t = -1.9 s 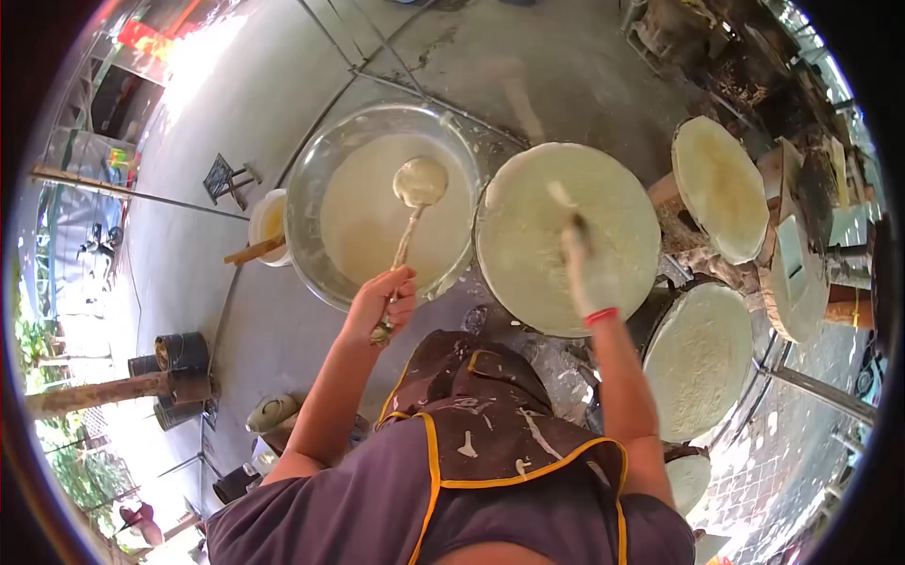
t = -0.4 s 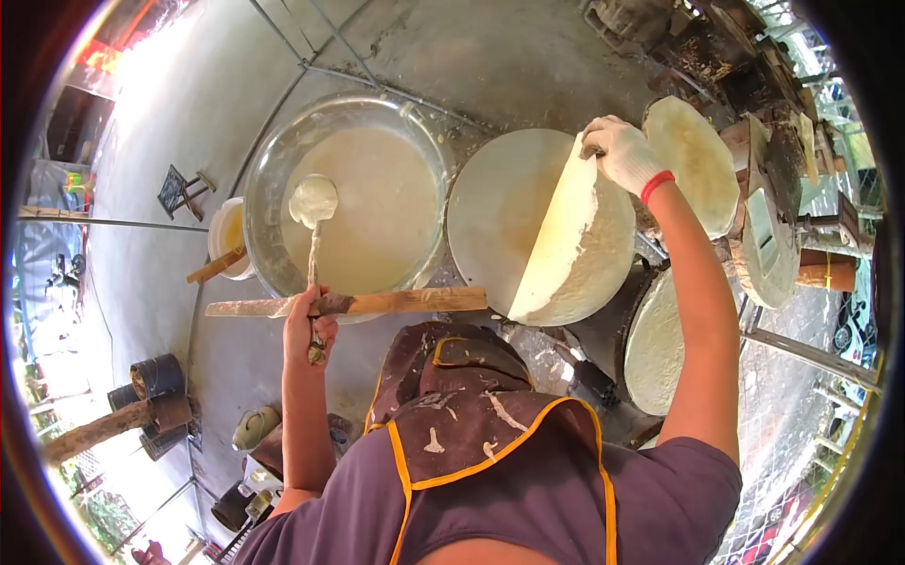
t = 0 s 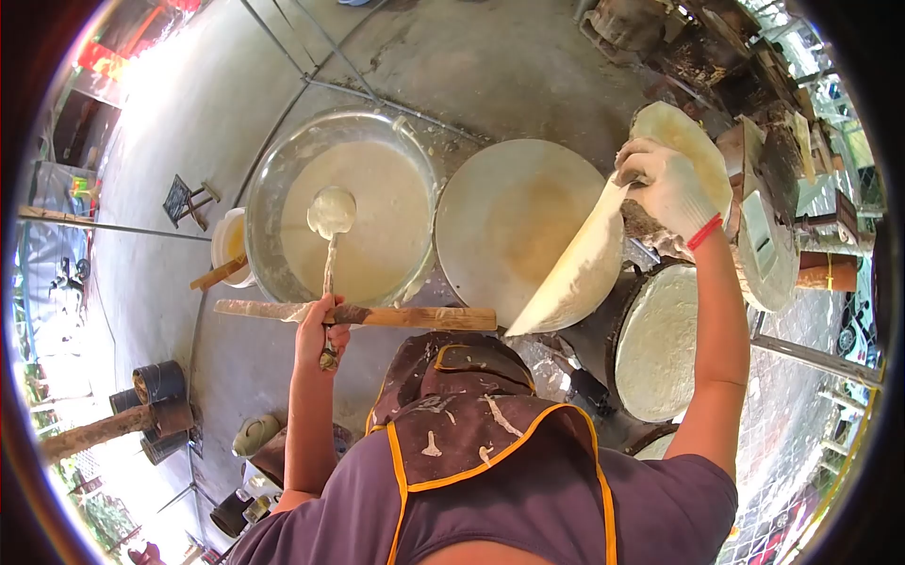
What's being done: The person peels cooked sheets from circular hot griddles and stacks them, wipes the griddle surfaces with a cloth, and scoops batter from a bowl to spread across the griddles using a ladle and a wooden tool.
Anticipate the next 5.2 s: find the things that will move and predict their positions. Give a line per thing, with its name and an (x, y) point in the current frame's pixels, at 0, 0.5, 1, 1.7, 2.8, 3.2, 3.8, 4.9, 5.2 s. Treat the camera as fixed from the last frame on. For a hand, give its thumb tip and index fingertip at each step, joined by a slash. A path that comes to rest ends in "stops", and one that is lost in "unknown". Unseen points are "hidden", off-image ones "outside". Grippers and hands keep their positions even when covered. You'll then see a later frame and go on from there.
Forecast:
metal ladle: (331, 261) (384, 253) (449, 247) (473, 248) (440, 261) (462, 244) (448, 259) (416, 358) (409, 381)
long wooden spreader: (356, 315) (412, 309) (468, 308) (476, 310) (451, 321) (476, 309) (451, 294) (430, 366) (424, 372)
thin round cooked sheet: (583, 261) (729, 160) (720, 177) (708, 188) (708, 188) hidden hidden hidden hidden
thin round cooked sheet: (660, 343) (660, 343) (660, 343) (678, 349) (786, 275) (700, 167) (684, 171) stops
dark wiping cloth: hidden hidden hidden (709, 546) hidden hidden hidden (680, 560) (686, 563)
left hand: (324, 295)/(335, 301) (377, 287)/(389, 293) (433, 286)/(448, 293) (442, 271)/(459, 281) (413, 290)/(429, 299) (440, 282)/(456, 289) (414, 274)/(428, 283) (407, 372)/(404, 383) (401, 373)/(412, 380)
right hand: (631, 190)/(631, 180) (785, 108)/(784, 100) (705, 215)/(708, 211) (635, 336)/(671, 325) (832, 269)/(828, 267) (738, 222)/(732, 218) (710, 383)/(710, 375) (672, 554)/(664, 554) (681, 555)/(677, 557)

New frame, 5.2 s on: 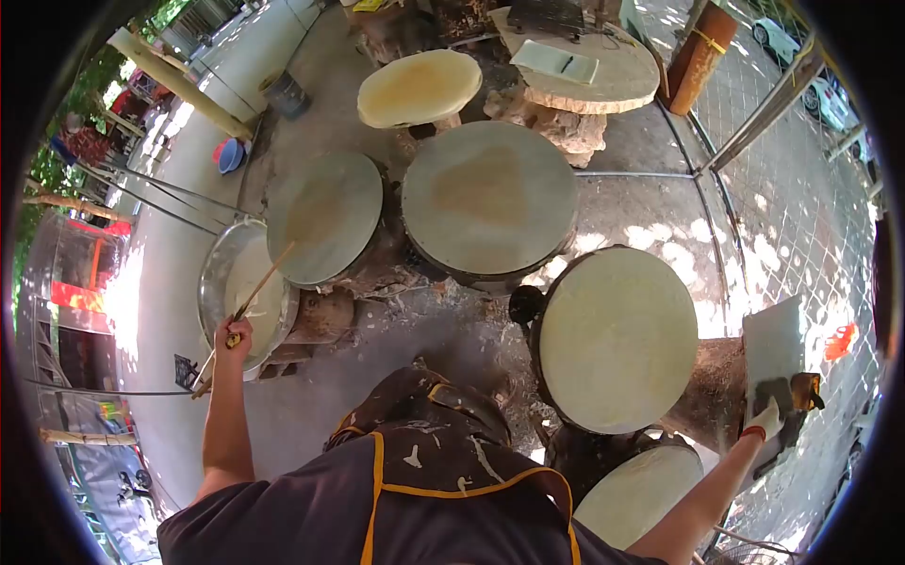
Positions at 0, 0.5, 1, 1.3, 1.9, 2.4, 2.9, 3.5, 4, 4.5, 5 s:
metal ladle: (236, 319) (203, 317) (199, 319) (204, 309) (200, 307) (197, 304) (196, 304) (187, 316) (194, 302) (192, 303) (202, 297)
long wooden spreader: (243, 311) (211, 305) (206, 312) (210, 304) (207, 302) (203, 304) (203, 309) (195, 318) (202, 309) (200, 313) (210, 301)
dark wiping cloth: (771, 397) (461, 243) (481, 110) (386, 123) (391, 246) (488, 148) (312, 165) (214, 264) (300, 200) (209, 246) (386, 184)
left hand: (229, 314)/(234, 316) (197, 313)/(203, 310) (188, 323)/(198, 319) (194, 316)/(202, 311) (191, 310)/(199, 307) (189, 312)/(195, 307) (192, 315)/(193, 314) (186, 323)/(187, 324) (191, 313)/(191, 314) (190, 314)/(191, 314) (196, 305)/(197, 305)
right hand: (774, 395)/(776, 403) (519, 263)/(539, 247) (507, 137)/(517, 121) (415, 154)/(412, 140) (450, 286)/(456, 258) (523, 163)/(537, 154) (347, 176)/(351, 158) (264, 284)/(254, 276) (341, 212)/(349, 194) (243, 250)/(246, 241) (446, 209)/(464, 196)

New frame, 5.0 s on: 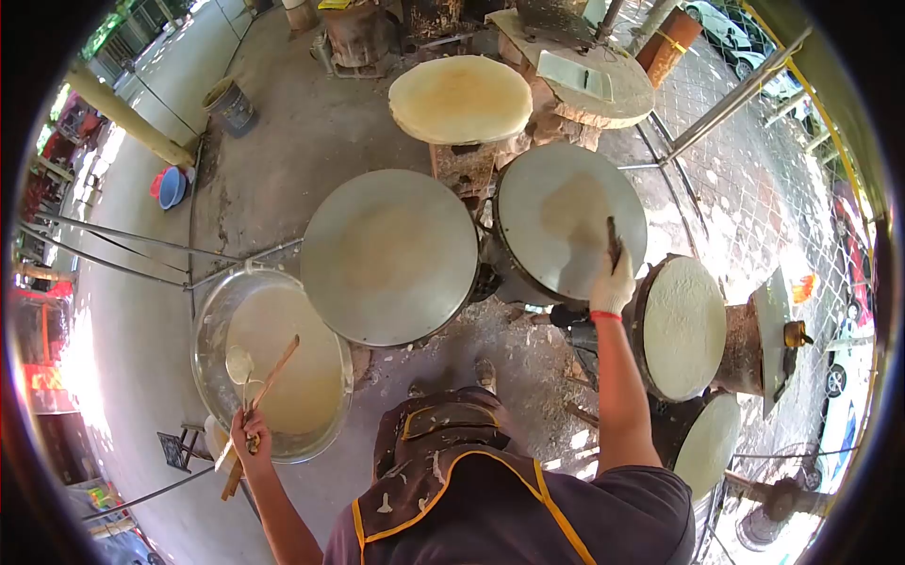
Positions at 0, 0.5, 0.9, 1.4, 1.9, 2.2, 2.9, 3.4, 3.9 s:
metal ladle: (245, 395) (274, 394) (265, 394) (277, 399) (313, 412) (325, 429) (252, 439) (273, 411) (220, 401)
long wooden spreader: (259, 398) (287, 402) (282, 402) (275, 389) (307, 395) (334, 420) (307, 412) (300, 379) (264, 406)
dark wiping cloth: (612, 240) (605, 178) (554, 292) (611, 401) (775, 349) stops
left hand: (238, 409)/(243, 410) (265, 420)/(275, 415) (259, 411)/(268, 409) (261, 393)/(269, 394) (290, 412)/(301, 410) (312, 436)/(320, 436) (274, 461)/(281, 460) (290, 441)/(289, 444) (239, 417)/(239, 424)
right hand: (611, 252)/(623, 239) (597, 181)/(604, 168) (572, 303)/(560, 290) (653, 409)/(648, 401) (776, 377)/(770, 370) (717, 347)/(705, 340) (310, 427)/(302, 404) (305, 378)/(311, 373) (258, 399)/(262, 403)

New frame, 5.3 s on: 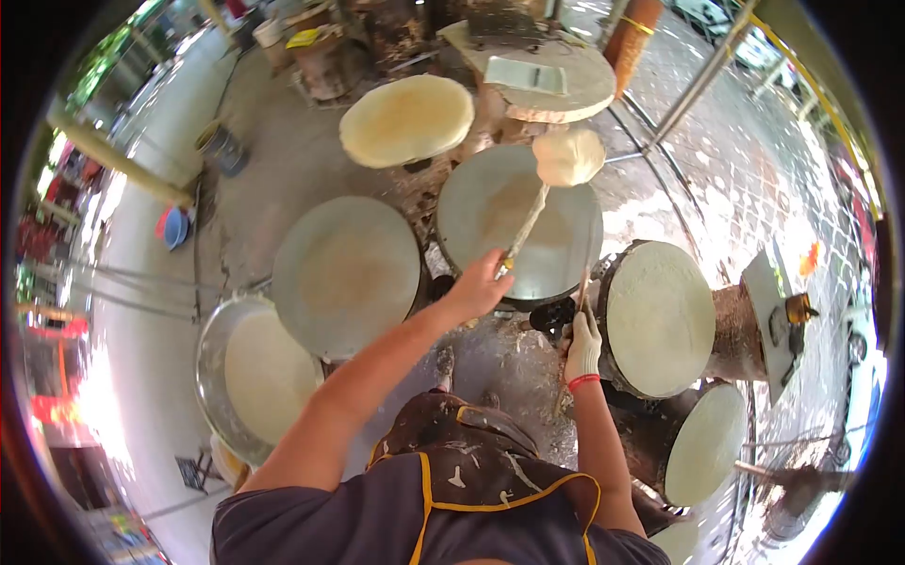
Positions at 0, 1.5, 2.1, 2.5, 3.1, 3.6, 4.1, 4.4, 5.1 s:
metal ladle: (533, 215) (468, 165) (433, 154) (398, 184) (444, 258) (468, 295) (454, 296) (381, 257) (256, 310)
long wooden spreader: (580, 314) (539, 218) (530, 209) (527, 213) (596, 241) (593, 219) (545, 286) (445, 305) (443, 309)
left hand: (510, 278)/(507, 263) (414, 198)/(430, 179) (404, 207)/(409, 212) (404, 231)/(404, 230) (437, 318)/(426, 310) (457, 365)/(448, 353) (429, 353)/(422, 338) (363, 330)/(364, 317) (262, 363)/(268, 353)
right hand: (580, 316)/(581, 302) (541, 229)/(541, 230) (536, 223)/(535, 220) (544, 227)/(538, 226) (597, 234)/(594, 243) (588, 225)/(581, 231) (567, 306)/(560, 305) (453, 315)/(450, 309) (438, 307)/(441, 306)

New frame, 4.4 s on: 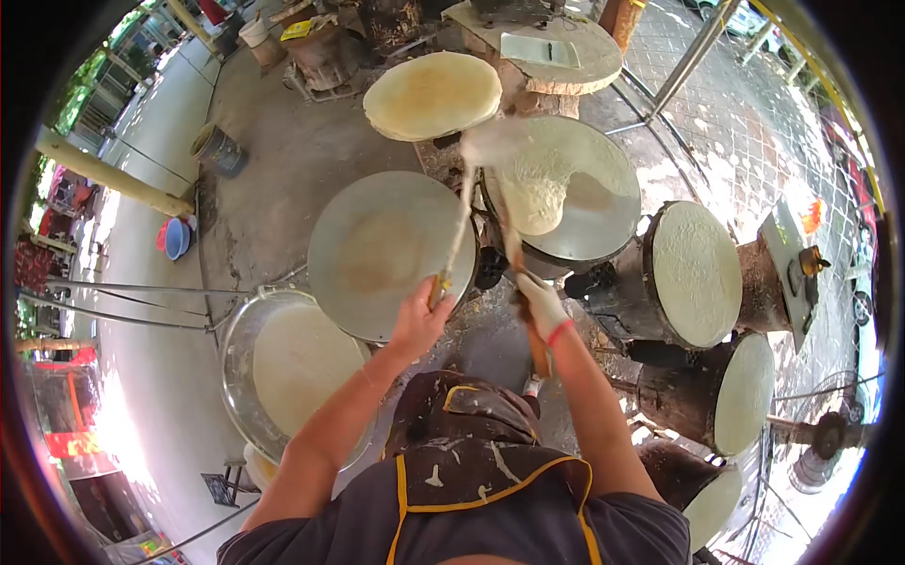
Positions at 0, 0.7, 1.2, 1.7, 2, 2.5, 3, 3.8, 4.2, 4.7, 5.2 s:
metal ladle: (462, 219) (315, 292) (396, 306) (536, 302) (535, 288) (518, 278) (551, 285) (575, 244) (576, 237) (420, 238) (356, 228)
long wooden spreader: (518, 268) (513, 274) (568, 292) (615, 272) (627, 255) (630, 255) (644, 222) (594, 273) (600, 257) (530, 262) (434, 268)
left hand: (449, 298)/(446, 285) (329, 352)/(333, 340) (405, 371)/(410, 359) (542, 374)/(542, 357) (538, 359)/(539, 344) (515, 336)/(515, 327) (548, 329)/(549, 327) (584, 271)/(579, 276) (573, 282)/(573, 279) (441, 289)/(435, 287) (346, 275)/(344, 264)
right hand: (528, 276)/(521, 272) (509, 272)/(507, 271) (560, 305)/(555, 303) (613, 290)/(610, 289) (631, 284)/(633, 278) (626, 265)/(625, 256) (640, 231)/(634, 226) (608, 283)/(599, 282) (609, 266)/(604, 256) (538, 286)/(534, 273) (435, 279)/(439, 271)

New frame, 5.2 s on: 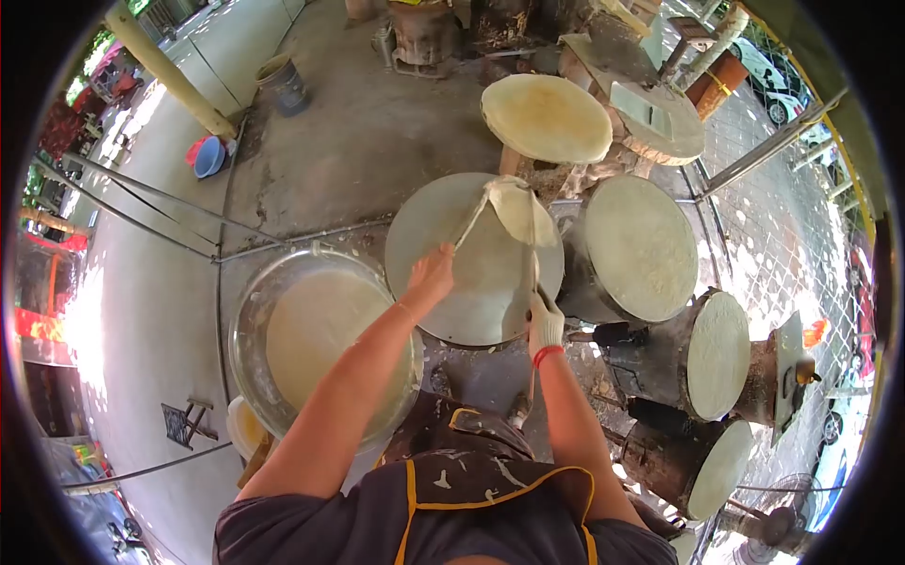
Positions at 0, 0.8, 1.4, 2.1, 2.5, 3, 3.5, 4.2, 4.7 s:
metal ladle: (471, 223) (414, 230) (359, 279) (352, 322) (415, 346) (433, 368) (380, 379) (277, 446) (356, 467)
long wooden spreader: (534, 290) (492, 266) (500, 254) (520, 257) (556, 278) (537, 263) (459, 383) (445, 385) (511, 381)
left hand: (445, 267)/(445, 255) (372, 279)/(386, 249) (333, 338)/(337, 310) (381, 368)/(375, 356) (429, 403)/(413, 388) (447, 437)/(431, 418) (385, 442)/(372, 424) (307, 493)/(305, 476) (384, 505)/(382, 495)
right hand: (536, 301)/(535, 293) (498, 285)/(498, 277) (503, 276)/(501, 272) (523, 262)/(517, 261) (552, 272)/(551, 281) (538, 277)/(534, 281) (469, 394)/(461, 390) (439, 388)/(436, 382) (506, 394)/(504, 395)

